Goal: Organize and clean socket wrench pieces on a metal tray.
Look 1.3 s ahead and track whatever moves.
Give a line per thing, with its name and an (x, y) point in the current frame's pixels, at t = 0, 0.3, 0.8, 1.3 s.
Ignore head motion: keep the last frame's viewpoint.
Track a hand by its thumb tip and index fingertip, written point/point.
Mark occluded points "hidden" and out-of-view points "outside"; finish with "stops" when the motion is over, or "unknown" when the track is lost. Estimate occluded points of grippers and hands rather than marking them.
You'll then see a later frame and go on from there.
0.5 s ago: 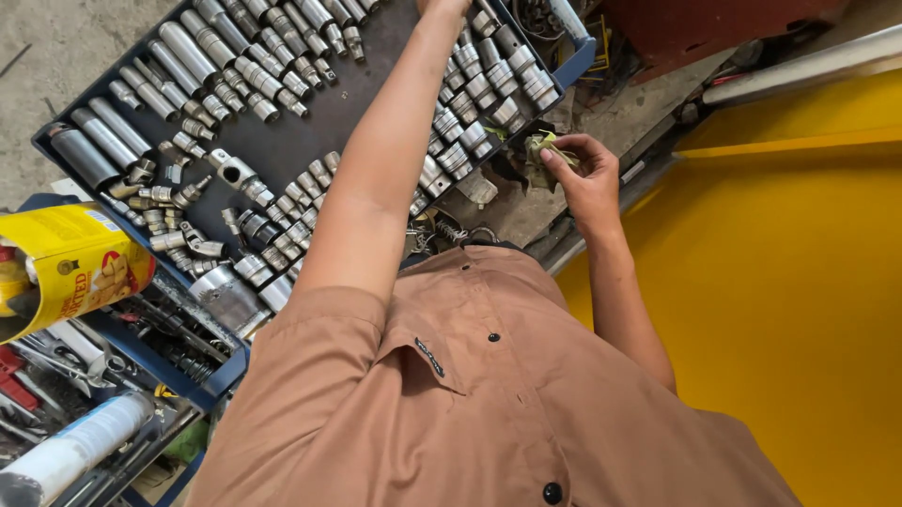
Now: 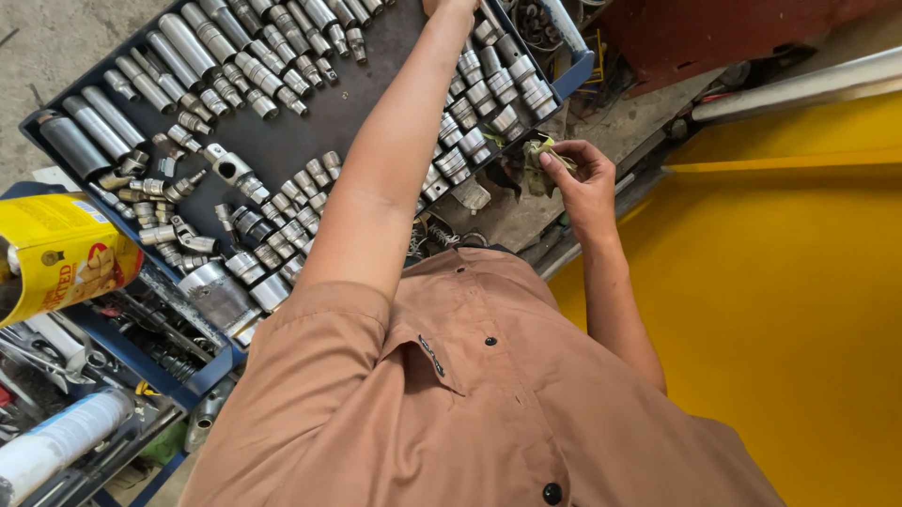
dirty yellow-green rag: (540, 162) (544, 153) (478, 133) (399, 242)
long chrome socket: hidden hidden (440, 95) (352, 172)
right hand: (544, 157)/(550, 149) (541, 151)/(548, 143) (480, 124)/(477, 97) (388, 212)/(379, 236)

